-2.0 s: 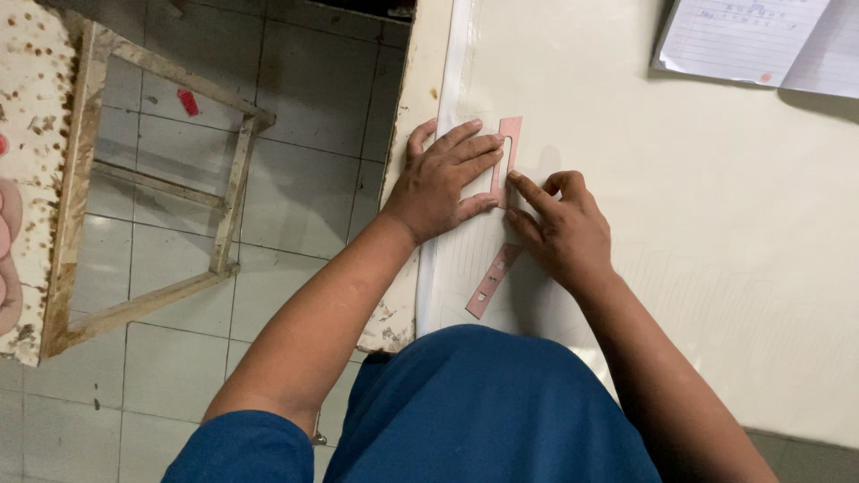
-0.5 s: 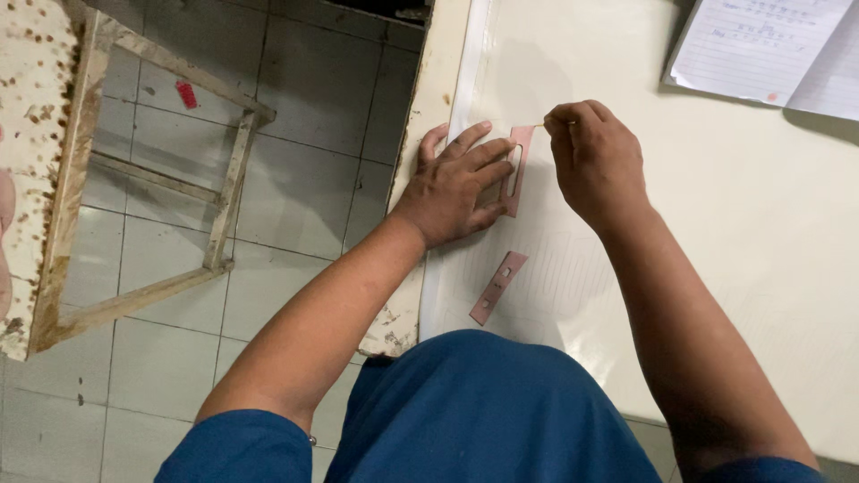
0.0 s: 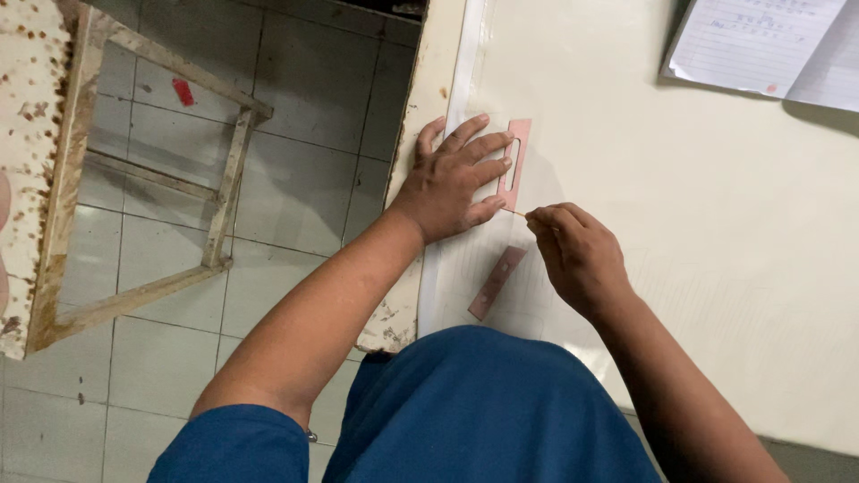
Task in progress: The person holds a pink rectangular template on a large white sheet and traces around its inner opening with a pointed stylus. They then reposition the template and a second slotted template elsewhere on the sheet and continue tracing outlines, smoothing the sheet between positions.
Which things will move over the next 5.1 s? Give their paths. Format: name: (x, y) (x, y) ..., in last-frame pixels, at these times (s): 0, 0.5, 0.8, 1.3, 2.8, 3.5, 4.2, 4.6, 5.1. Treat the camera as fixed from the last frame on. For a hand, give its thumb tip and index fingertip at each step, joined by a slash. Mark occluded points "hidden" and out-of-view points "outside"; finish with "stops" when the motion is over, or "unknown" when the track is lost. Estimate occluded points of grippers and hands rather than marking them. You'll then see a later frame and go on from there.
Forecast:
pink template with long slot: (513, 165) (512, 163) (513, 163) (512, 164) (530, 171) (536, 170) stops
thin yellow pointed stylus: (525, 216) (524, 216) (509, 212) (522, 152) hidden hidden hidden hidden hidden
left hand: (499, 206)/(504, 169) (499, 195)/(505, 169) (494, 192)/(507, 168) (505, 209)/(511, 145) (522, 216)/(528, 164) (525, 203)/(531, 165) (521, 203)/(530, 163) (526, 215)/(530, 163) (524, 215)/(530, 172)
right hand: (535, 226)/(534, 221) (535, 224)/(534, 216) (516, 222)/(514, 213) (526, 161)/(528, 152) (563, 204)/(559, 176) (547, 215)/(549, 178) (543, 213)/(548, 177) (539, 215)/(545, 178) (580, 161)/(576, 150)

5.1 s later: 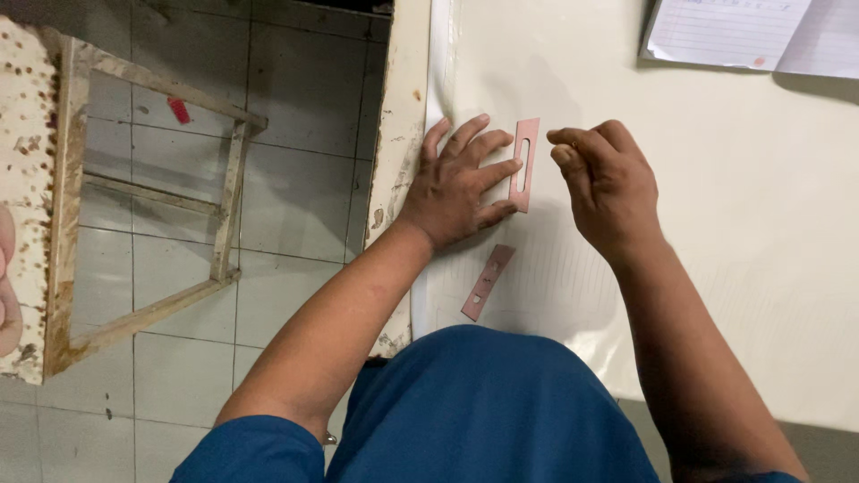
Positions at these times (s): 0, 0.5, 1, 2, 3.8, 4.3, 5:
pink template with long slot: (523, 165) (525, 165) (524, 165) (525, 164) (524, 164) (522, 163) (546, 165)
thin yellow pointed stylus: hidden (527, 153) (548, 116) (523, 211) (562, 218) hidden hidden
left hand: (513, 211)/(516, 166) (512, 211)/(519, 167) (519, 210)/(518, 166) (506, 194)/(516, 171) (515, 209)/(519, 135) (510, 205)/(514, 136) (536, 214)/(541, 140)
right hand: (562, 152)/(558, 141) (530, 145)/(535, 139) (558, 113)/(560, 111) (530, 221)/(532, 214) (569, 181)/(554, 183) unknown

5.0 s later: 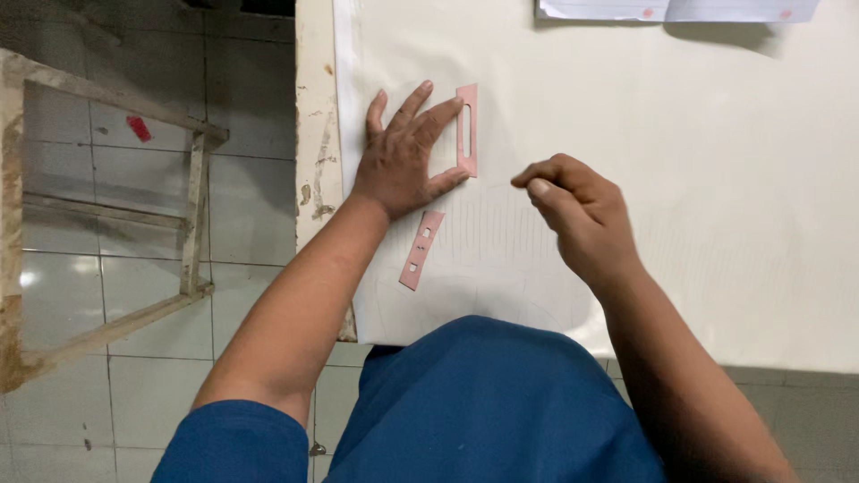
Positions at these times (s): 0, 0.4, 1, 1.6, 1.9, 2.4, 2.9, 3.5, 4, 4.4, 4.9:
thin yellow pointed stylus: hidden hidden hidden hidden hidden hidden (483, 107) (499, 78) (486, 157) (494, 180) (472, 169)
left hand: (466, 181)/(457, 105) (464, 169)/(467, 130) (457, 166)/(464, 126) (463, 173)/(463, 128) (461, 176)/(465, 132) (467, 179)/(466, 136) (464, 175)/(470, 134) (472, 175)/(469, 132) (474, 174)/(471, 134) (465, 165)/(470, 135) (476, 180)/(470, 132)
right hand: (536, 188)/(520, 189) (505, 171)/(485, 142) (483, 177)/(481, 148) (484, 177)/(481, 149) (506, 177)/(484, 144) (506, 131)/(499, 127) (474, 111)/(477, 111) (490, 81)/(488, 80) (494, 161)/(491, 156) (496, 185)/(492, 180) (480, 173)/(476, 166)

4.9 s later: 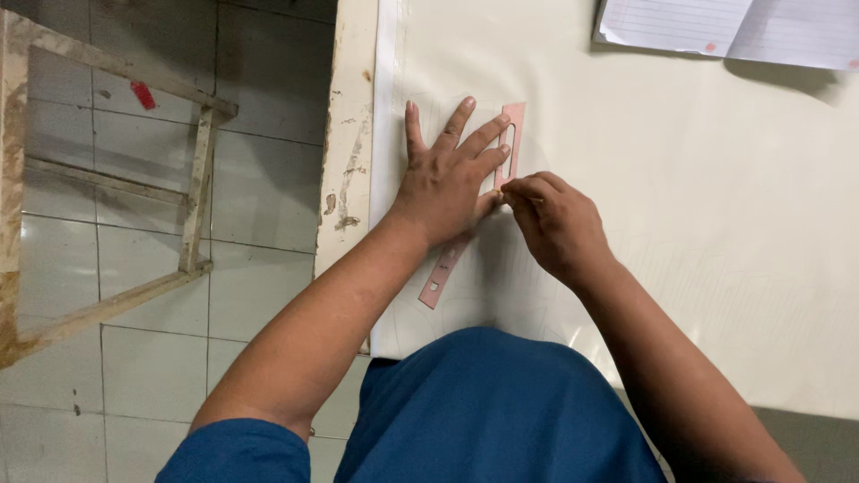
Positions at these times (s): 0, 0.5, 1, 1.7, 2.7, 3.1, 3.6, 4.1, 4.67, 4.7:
pink template with long slot: (509, 149) (509, 150) (508, 150) (519, 154) (533, 154) stops
thin yellow pointed stylus: (505, 192) (542, 136) (525, 159) hidden hidden hidden hidden (554, 180) (549, 142) (546, 143)
left hand: (505, 201)/(504, 151) (511, 196)/(507, 113) (507, 196)/(505, 117) (517, 205)/(523, 132) (520, 189)/(531, 151) (518, 190)/(529, 152) (519, 190)/(529, 156) (522, 198)/(528, 162) stops
right hand: (513, 197)/(509, 189) (529, 137)/(527, 130) (524, 163)/(524, 160) (568, 178)/(560, 167) (544, 200)/(542, 169) (546, 204)/(545, 165) (538, 205)/(543, 163) (549, 190)/(550, 165) (544, 141)/(545, 137) (543, 142)/(544, 137)

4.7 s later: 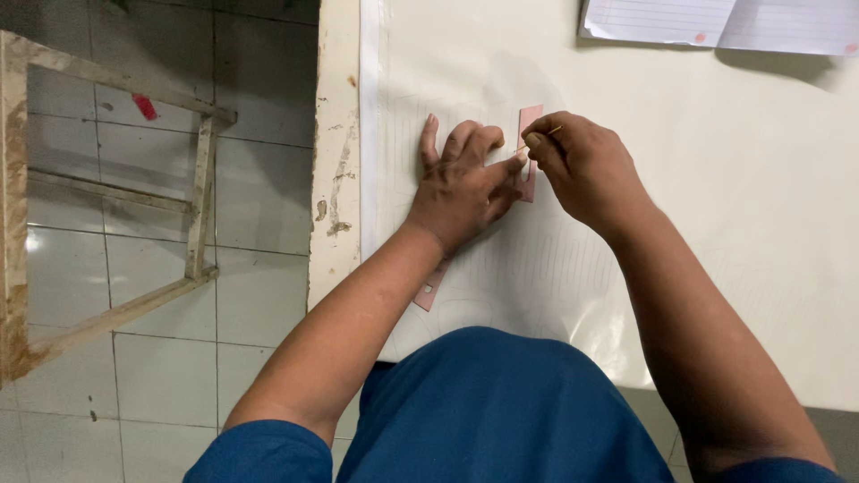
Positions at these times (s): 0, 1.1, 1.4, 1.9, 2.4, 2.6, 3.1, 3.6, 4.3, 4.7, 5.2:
pink template with long slot: (528, 153) (528, 155) (529, 153) (527, 153) (528, 155) (527, 154) (527, 155) (525, 155) (555, 161) stops
thin yellow pointed stylus: (538, 140) (545, 193) (546, 207) (530, 204) (549, 151) (556, 148) (552, 155) (591, 162) hidden hidden hidden
left hand: (517, 193)/(524, 163) (521, 194)/(520, 170) (514, 193)/(519, 172) (511, 213)/(510, 183) (528, 199)/(525, 131) (529, 200)/(525, 130) (527, 199)/(525, 131) (521, 201)/(522, 130) (537, 190)/(552, 142) (543, 194)/(552, 142) (539, 195)/(555, 150)
right hand: (534, 139)/(536, 133) (554, 161)/(554, 155) (556, 217)/(553, 209) (538, 216)/(530, 205) (545, 153)/(540, 146) (551, 149)/(549, 143) (550, 156)/(551, 150) (579, 159)/(570, 165) (566, 206)/(566, 174) (578, 204)/(565, 169) (559, 212)/(565, 173)

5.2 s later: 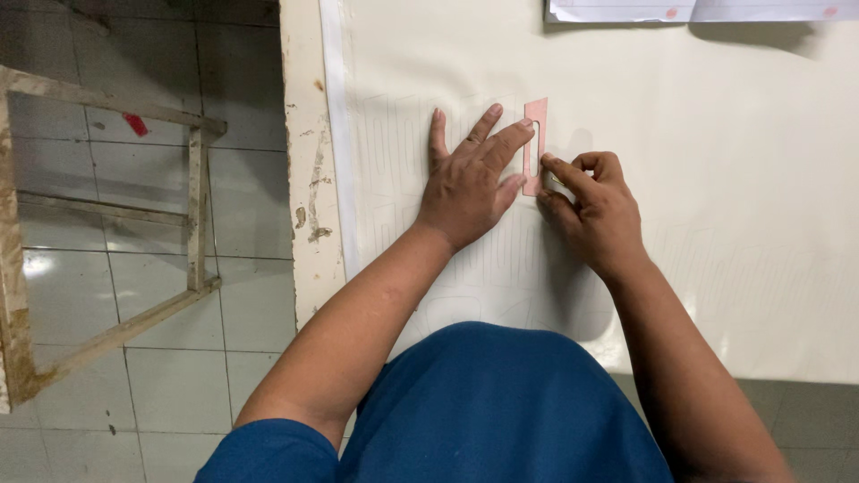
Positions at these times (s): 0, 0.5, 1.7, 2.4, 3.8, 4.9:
thin yellow pointed stylus: hidden hidden (538, 139) (569, 96) (545, 179) (557, 126)
left hand: (521, 182)/(533, 136) (526, 194)/(531, 151) (529, 192)/(532, 153) (532, 195)/(530, 156) (533, 195)/(524, 164) (535, 193)/(528, 122)
right hand: (543, 198)/(546, 158) (540, 196)/(542, 157) (542, 134)/(546, 129) (568, 95)/(570, 93) (546, 183)/(546, 177) (554, 127)/(558, 124)

